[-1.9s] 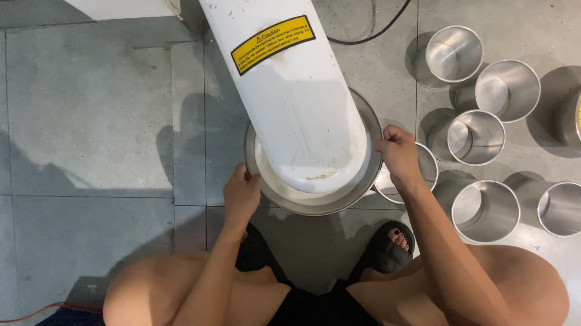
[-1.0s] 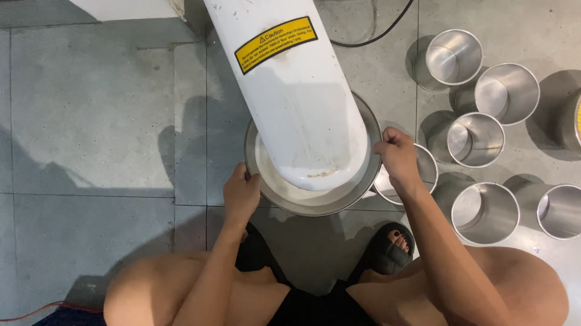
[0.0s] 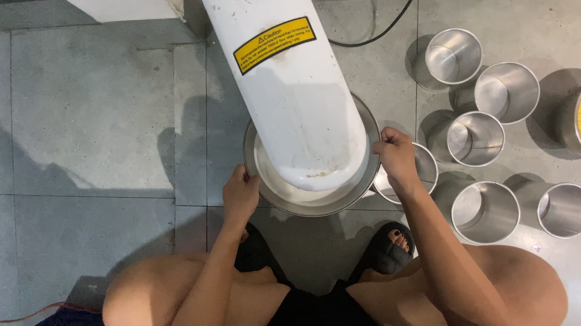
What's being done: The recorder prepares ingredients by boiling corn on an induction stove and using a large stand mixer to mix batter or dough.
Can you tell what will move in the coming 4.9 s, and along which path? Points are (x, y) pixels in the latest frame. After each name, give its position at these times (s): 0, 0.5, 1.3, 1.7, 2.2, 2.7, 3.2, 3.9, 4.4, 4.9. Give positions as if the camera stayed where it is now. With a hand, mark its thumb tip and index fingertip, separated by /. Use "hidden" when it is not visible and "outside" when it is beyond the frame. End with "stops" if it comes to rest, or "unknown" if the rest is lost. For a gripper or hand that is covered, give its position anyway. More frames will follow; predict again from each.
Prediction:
large steel mixing bowl: (311, 150) (315, 149) (315, 149) (319, 148) (323, 146) (321, 147) (321, 148) (320, 147) (317, 147) (313, 150)
left hand: (257, 177)/(254, 174) (258, 176)/(255, 178) (260, 175)/(255, 179) (262, 175)/(259, 176) (267, 174)/(265, 178) (265, 174)/(262, 178) (265, 175)/(262, 177) (264, 174)/(262, 177) (260, 175)/(258, 178) (257, 176)/(254, 176)

